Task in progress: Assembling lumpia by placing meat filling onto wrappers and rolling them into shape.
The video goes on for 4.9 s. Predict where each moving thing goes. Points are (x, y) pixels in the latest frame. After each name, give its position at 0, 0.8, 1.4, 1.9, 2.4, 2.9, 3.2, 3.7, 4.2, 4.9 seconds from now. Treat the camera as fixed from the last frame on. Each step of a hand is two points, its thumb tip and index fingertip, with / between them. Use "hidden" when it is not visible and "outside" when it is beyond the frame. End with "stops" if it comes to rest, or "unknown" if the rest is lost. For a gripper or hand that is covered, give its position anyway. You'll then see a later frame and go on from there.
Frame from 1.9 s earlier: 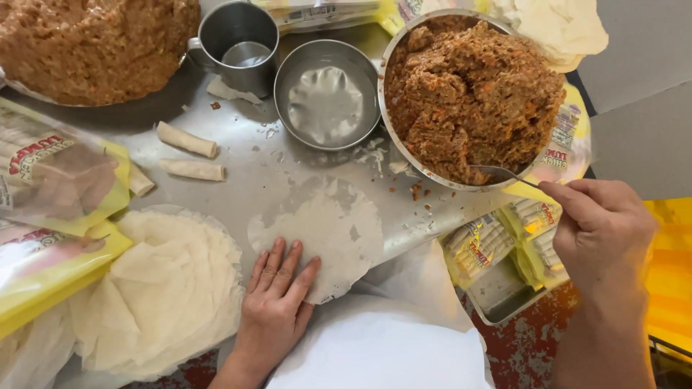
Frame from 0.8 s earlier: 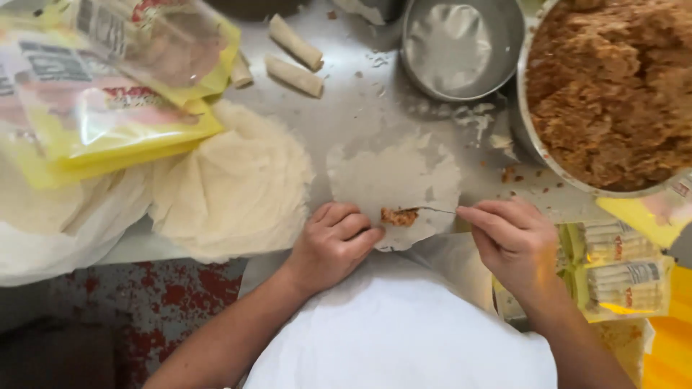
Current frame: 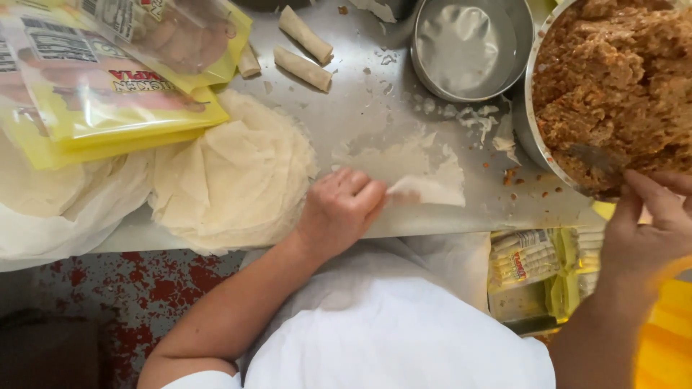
thin lumpia wrapper: (402, 178) (397, 178) (395, 176) (394, 165) (397, 165) (399, 157) (394, 153) (395, 139) (399, 159) (323, 167)
left hand: (384, 187)/(365, 203) (371, 200)/(363, 201) (362, 210)/(354, 194) (389, 189)/(395, 184) (392, 193)/(403, 189) (391, 165)/(388, 158) (380, 151)/(377, 140) (380, 137)/(382, 124) (386, 170)/(389, 138) (322, 175)/(325, 166)
right hand: (630, 178)/(626, 170) (432, 191)/(438, 194) (431, 201)/(420, 196) (423, 195)/(401, 187) (417, 197)/(409, 186) (413, 175)/(409, 169) (418, 147)/(415, 143) (411, 138)/(413, 128) (412, 138)/(409, 135) (334, 182)/(312, 161)

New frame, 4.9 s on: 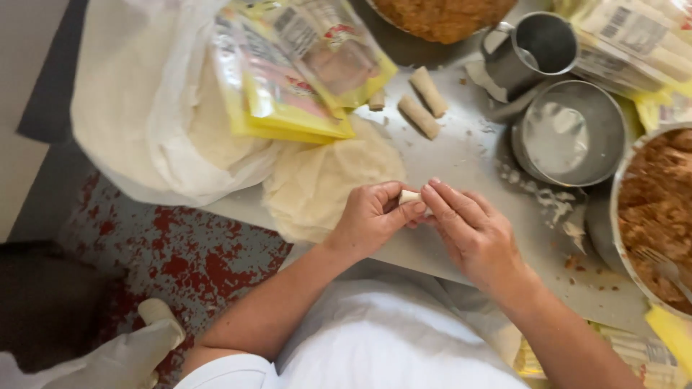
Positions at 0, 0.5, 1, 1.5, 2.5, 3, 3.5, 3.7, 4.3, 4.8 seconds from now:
metal fork: (676, 279) (676, 279) (676, 279) (676, 279) (676, 279) (676, 279) (676, 279) (676, 279) (676, 279) outside
thin lumpia wrapper: (414, 201) (405, 136) (432, 89) stops
thin lumpia wrapper: hidden (348, 193) (338, 221) (460, 234) (476, 235) (465, 234) (465, 234) (465, 234) (544, 201) (470, 239)
left hand: (424, 207)/(424, 201) (323, 188)/(306, 163) (314, 202)/(319, 203) (413, 227)/(415, 218) (433, 222)/(443, 202) (407, 275)/(448, 236) (420, 266)/(445, 233) (420, 266)/(446, 236) (521, 211)/(510, 209) (428, 301)/(476, 254)
right hand: (433, 216)/(425, 193) (385, 132)/(394, 124) (414, 179)/(411, 163) (483, 226)/(479, 206) (545, 173)/(544, 157) (477, 225)/(500, 178) (440, 219)/(461, 167) (462, 206)/(487, 164) (608, 243)/(584, 236) outside

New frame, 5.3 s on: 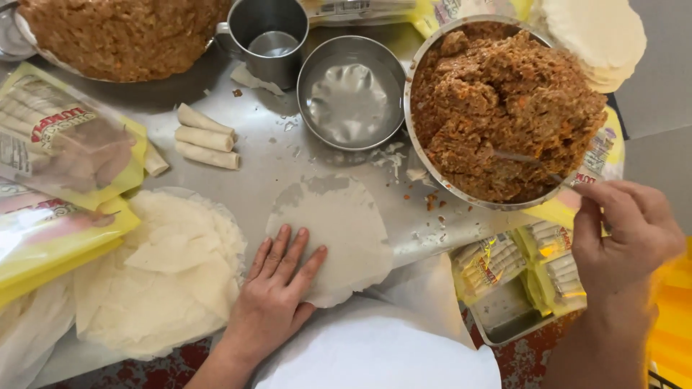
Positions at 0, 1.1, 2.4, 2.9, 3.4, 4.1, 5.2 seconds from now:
metal fork: (546, 171) (535, 187) (361, 264) (500, 169) (521, 177) stops
thin lumpia wrapper: (330, 238) (330, 238) (330, 238) (326, 226) (324, 214) (332, 223) (326, 217)
left hand: (312, 300)/(323, 249) (317, 287)/(326, 248) (311, 282)/(306, 295) (303, 253)/(296, 270) (331, 253)/(342, 228) (308, 247)/(287, 260) (323, 249)/(331, 241)
right hand: (589, 190)/(575, 184) (581, 203)/(553, 191) (402, 254)/(389, 258) (522, 175)/(517, 176) (348, 250)/(351, 246) (380, 237)/(370, 234) (350, 245)/(342, 236)

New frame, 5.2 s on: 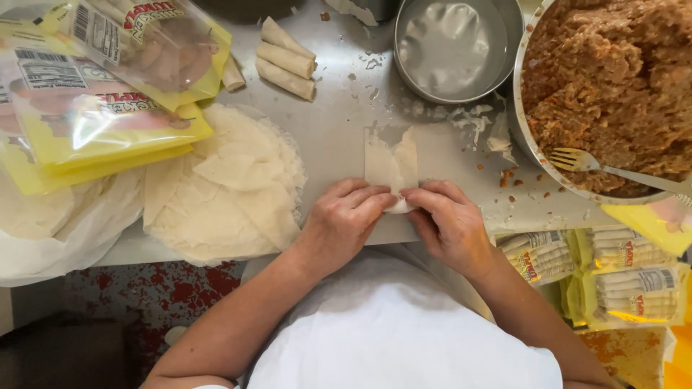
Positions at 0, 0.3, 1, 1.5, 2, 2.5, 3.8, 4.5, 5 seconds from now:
thin lumpia wrapper: (391, 173) (390, 166) (385, 149) (384, 131) (332, 129) (305, 43) (310, 55) stops
thin lumpia wrapper: hidden hidden hidden hidden hidden hidden (368, 150) (399, 164) (377, 195)
rolled lumpia: (285, 79) (285, 79) (285, 79) (285, 79) (285, 79) (269, 65) (261, 70) stops
left hand: (382, 204)/(393, 198) (378, 173)/(374, 172) (378, 154)/(376, 137) (375, 147)/(380, 124) (340, 133)/(337, 120) (286, 79)/(258, 44) (327, 187)/(316, 118) (344, 201)/(333, 207) (356, 244)/(364, 231)
right hand: (410, 206)/(406, 194) (411, 181)/(406, 179) (397, 146)/(399, 139) (402, 134)/(396, 115) (354, 134)/(342, 115) (308, 51)/(312, 33) (388, 146)/(393, 124) (473, 184)/(463, 178) (411, 85)/(434, 64)

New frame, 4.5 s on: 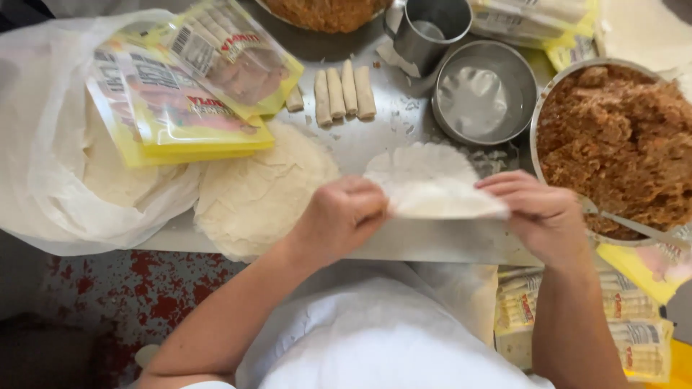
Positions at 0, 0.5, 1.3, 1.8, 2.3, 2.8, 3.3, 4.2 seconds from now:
metal fork: (625, 223) (625, 223) (625, 223) (609, 224) (607, 232) (623, 247) (647, 249) (578, 234)
thin lumpia wrapper: (432, 189) (403, 216) stops
left hand: (385, 213)/(375, 217) (381, 259)/(391, 247) (395, 257)/(401, 244) (395, 262)/(403, 231) (395, 262)/(405, 231) (395, 262)/(404, 232) (395, 260)/(403, 232) (398, 257)/(401, 240)
right hand: (497, 212)/(491, 205) (444, 128)/(462, 115) (400, 200)/(396, 152) (646, 242)/(663, 239) (638, 244)/(651, 242) (679, 277)/(669, 263) outside (597, 240)/(603, 237)

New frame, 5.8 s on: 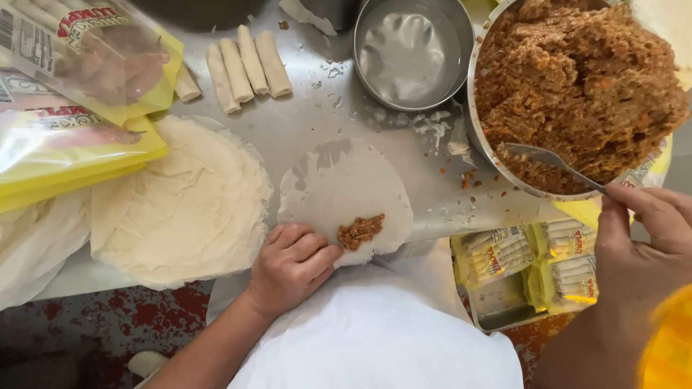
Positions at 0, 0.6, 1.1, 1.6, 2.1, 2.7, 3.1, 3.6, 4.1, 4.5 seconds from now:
metal fork: (571, 171) (441, 210) (502, 196) (566, 182) stops
thin lumpia wrapper: (346, 200) (346, 200) (351, 194) (341, 177) (351, 190) (353, 185) (338, 187) (349, 181) (351, 174) (348, 172)
left hand: (338, 246)/(335, 252) (340, 248)/(335, 254) (330, 224)/(325, 242) (352, 203)/(366, 181) (327, 229)/(321, 226) (326, 222)/(311, 219) (317, 223)/(321, 217) (352, 218)/(363, 207) (338, 183)/(335, 180) (334, 180)/(333, 175)
right hand: (611, 186)/(609, 183) (494, 209)/(492, 211) unknown

